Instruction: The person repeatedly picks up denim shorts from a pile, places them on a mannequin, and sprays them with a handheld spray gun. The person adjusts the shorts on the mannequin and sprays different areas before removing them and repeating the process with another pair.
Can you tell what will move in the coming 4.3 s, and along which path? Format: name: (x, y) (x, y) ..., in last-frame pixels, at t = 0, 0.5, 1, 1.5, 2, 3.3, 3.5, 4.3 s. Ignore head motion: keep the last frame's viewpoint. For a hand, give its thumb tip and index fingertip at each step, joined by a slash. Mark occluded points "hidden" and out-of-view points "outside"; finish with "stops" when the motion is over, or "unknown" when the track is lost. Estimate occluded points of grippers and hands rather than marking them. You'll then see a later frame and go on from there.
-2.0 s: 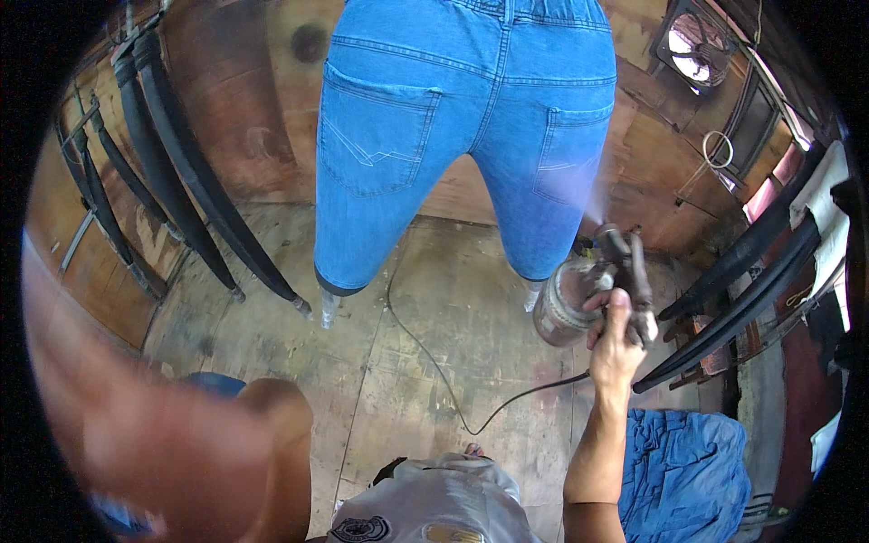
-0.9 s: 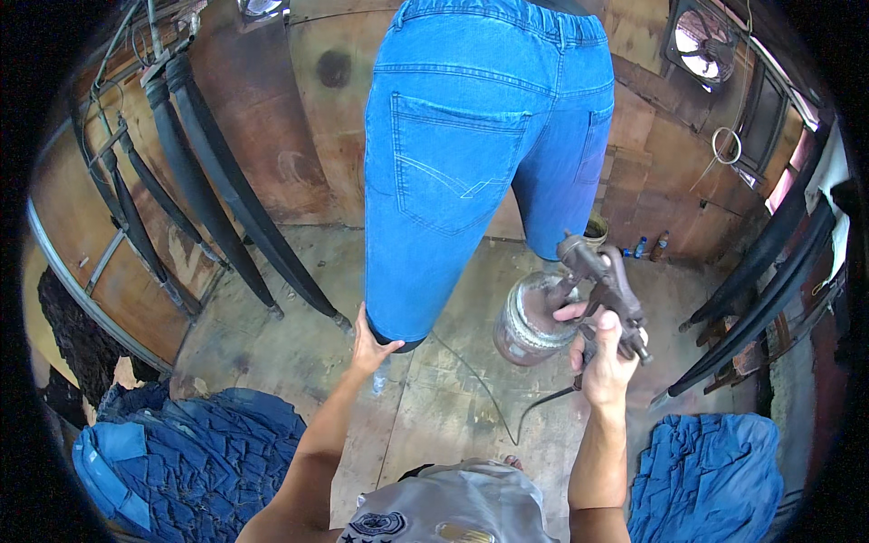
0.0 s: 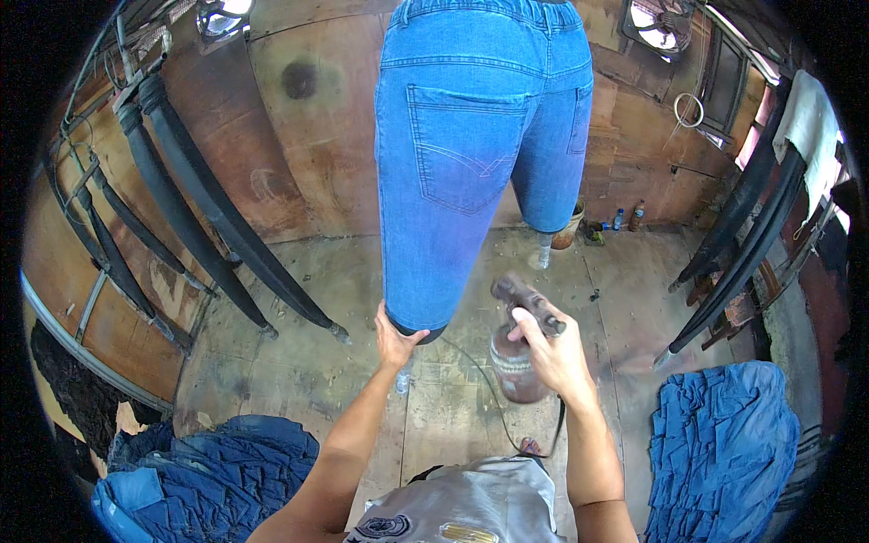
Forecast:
spray gun with canister: (520, 342) (558, 241) (562, 336) (656, 255) (664, 205) stops
blue denim shorts: (478, 149) (464, 139) (480, 124) (480, 124) (480, 124) (480, 124) (475, 131) (480, 121)
black inflatable mannequin legs: (478, 152) (466, 138) (486, 98) (457, 82) (471, 116) (471, 116) (465, 123) (473, 108)
left hand: (426, 333)/(381, 300) (395, 322)/(356, 284) (532, 253)/(524, 256) outside (666, 126)/(662, 152) (397, 423)/(391, 429) (377, 319)/(370, 314) (350, 281)/(359, 272)
right hand: (520, 313)/(522, 288) (586, 225)/(574, 233) (558, 318)/(552, 317) (666, 248)/(660, 220) (673, 183)/(662, 185) (594, 264)/(589, 269) (603, 214)/(592, 218) (576, 227)/(564, 228)

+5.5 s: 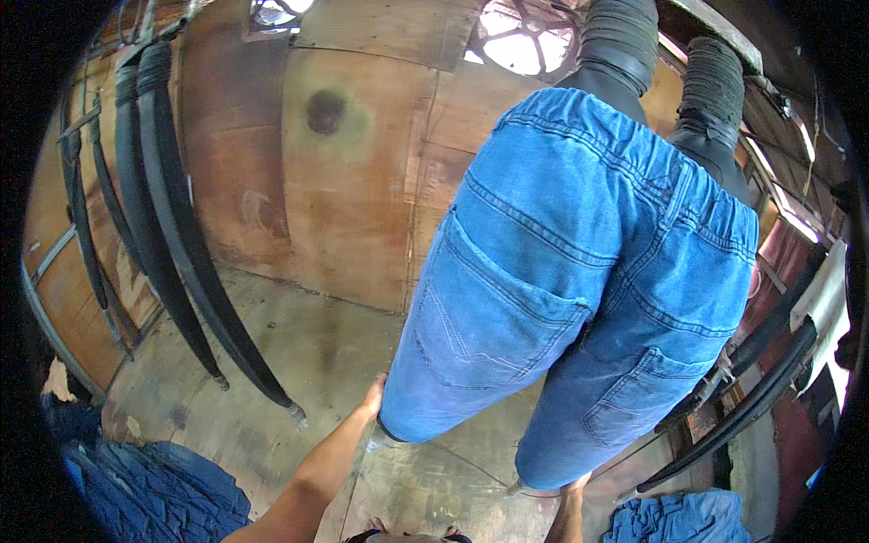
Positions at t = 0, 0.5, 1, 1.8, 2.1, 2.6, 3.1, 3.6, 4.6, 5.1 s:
blue denim shorts: (577, 285) (545, 267) (518, 251) (513, 268) (520, 267) (523, 275) (524, 240) (539, 302) (554, 405) (472, 483)
left hand: (383, 372)/(400, 375) (351, 380)/(348, 392) (355, 367)/(350, 383) (336, 373)/(338, 385) (347, 370)/(349, 379) (350, 397)/(352, 398) (364, 376)/(368, 393) (363, 404)/(366, 422) (396, 447)/(399, 461) (373, 526)/(369, 532)
right hand: (588, 453)/(580, 442) (596, 427)/(593, 431) (573, 394)/(566, 400) (560, 419)/(549, 428) (566, 427)/(560, 434) (576, 441)/(567, 445) (555, 393)/(546, 395) (541, 435)/(532, 436) (529, 482)/(524, 484) (434, 532)/(431, 537)

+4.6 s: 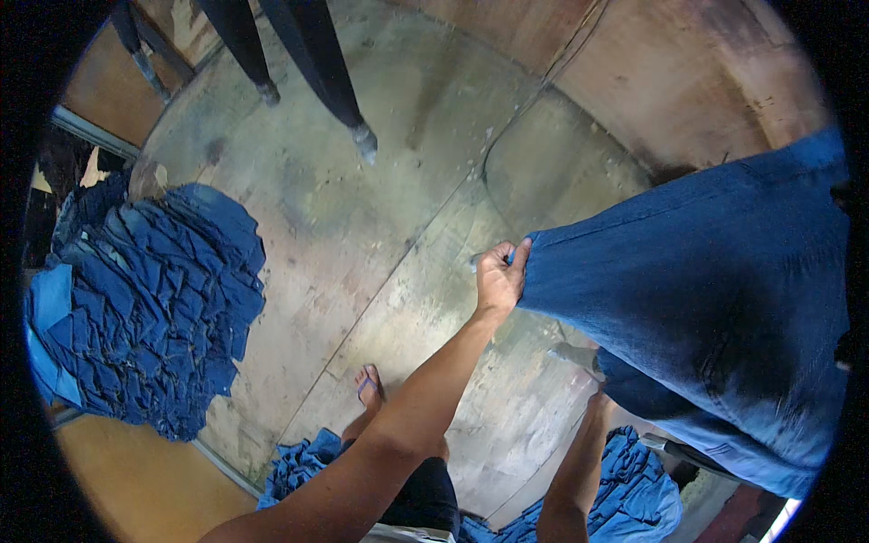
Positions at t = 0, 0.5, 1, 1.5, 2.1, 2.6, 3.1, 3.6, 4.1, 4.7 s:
blue denim shorts: (720, 305) (577, 333) (354, 380) (372, 446) outside (613, 529) stops
left hand: (522, 244)/(514, 270) (410, 328)/(401, 333) (284, 381)/(285, 387) (290, 397)/(286, 397) (658, 532)/(644, 521) (405, 386)/(406, 371) (552, 450)/(544, 446) outside outside outside
right hand: (625, 371)/(615, 366) (475, 360)/(467, 364) (419, 403)/(421, 411) (428, 478)/(422, 478) outside (336, 498)/(328, 498) outside outside unknown

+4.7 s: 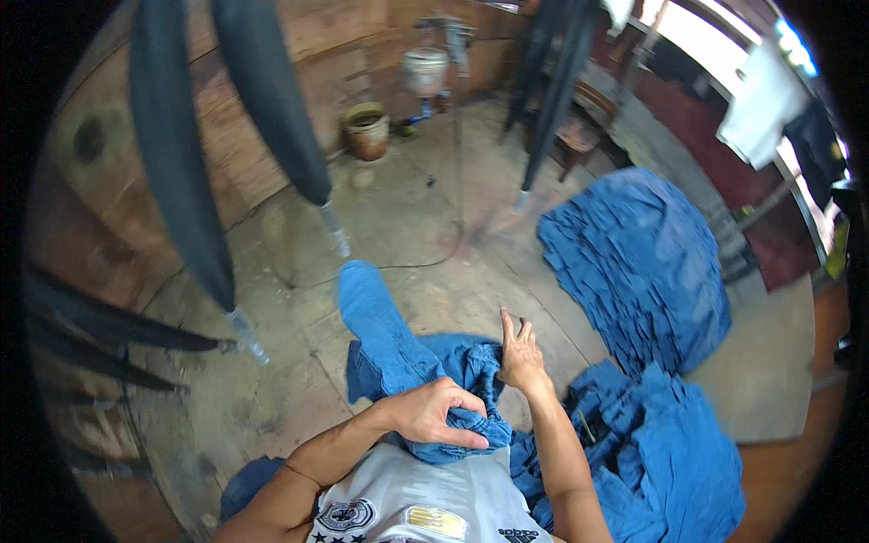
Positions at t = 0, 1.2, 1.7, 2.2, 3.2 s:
blue denim shorts: (424, 369) (395, 313) (369, 288) (393, 351) (383, 287)
left hand: (487, 444)/(484, 425) (418, 377)/(387, 380) (307, 329)/(300, 324) (394, 420)/(392, 423) (368, 329)/(368, 335)
right hand: (497, 371)/(500, 326) (475, 313)/(473, 309) (449, 213)/(448, 211) (483, 327)/(483, 330) (404, 266)/(411, 267)

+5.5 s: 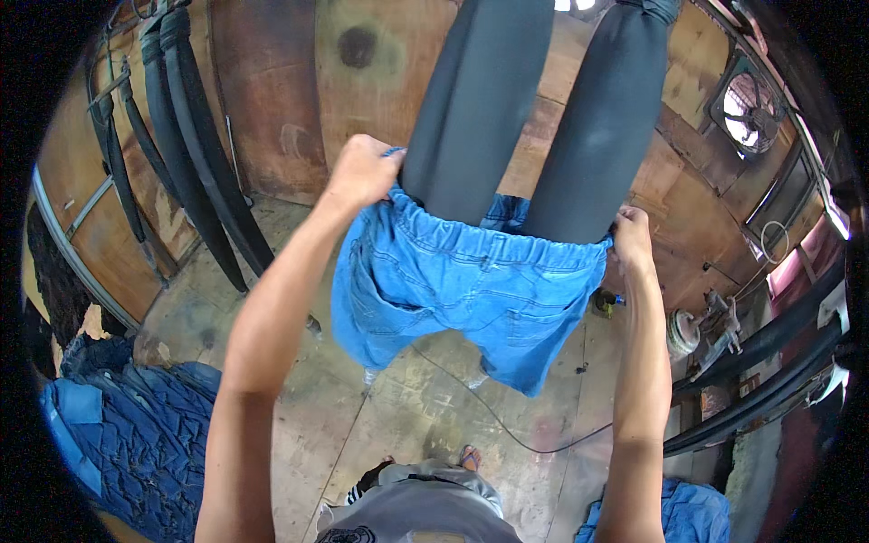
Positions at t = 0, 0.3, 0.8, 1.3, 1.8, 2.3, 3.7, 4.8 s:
blue denim shorts: (464, 292) (492, 223) (506, 224) (547, 190) (501, 172) (512, 142) (537, 147) (497, 200)
left hand: (411, 146)/(404, 170) (425, 65)/(415, 78) (429, 64)/(413, 109) outside/(452, 15) outside/(441, 15) outside outside outside
right hand: (607, 205)/(596, 213) (644, 122)/(627, 118) (659, 129)/(653, 159) (702, 61)/(691, 97) (523, 53)/(579, 69) (593, 35)/(618, 59) outside/(590, 15) (606, 37)/(595, 9)

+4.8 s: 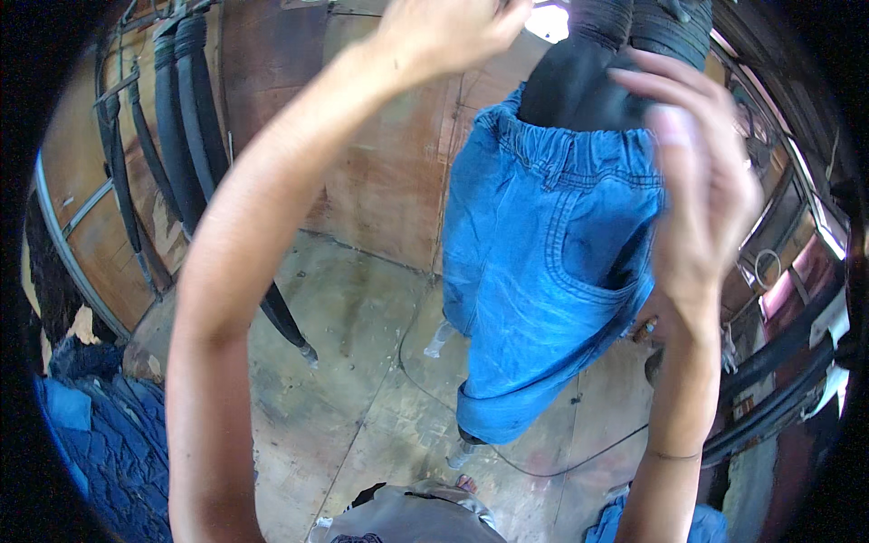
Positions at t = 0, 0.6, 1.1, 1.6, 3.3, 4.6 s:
spray gun with canister: (719, 348) (719, 348) (719, 348) (719, 348) (719, 348) (703, 396)
blue denim shorts: (550, 258) (525, 275) (560, 246) (550, 236) (579, 267) (584, 245)
black inflatable mannequin legs: (563, 204) (534, 251) (534, 229) (534, 229) (586, 230) (567, 228)
left hand: outside (543, 99)/(497, 93) (566, 27)/(523, 51) (585, 50)/(533, 55) (500, 125)/(503, 78) (464, 162)/(414, 119)
right hand: (661, 116)/(648, 83) (614, 110)/(640, 127) (650, 57)/(647, 104) (654, 83)/(657, 122) unknown

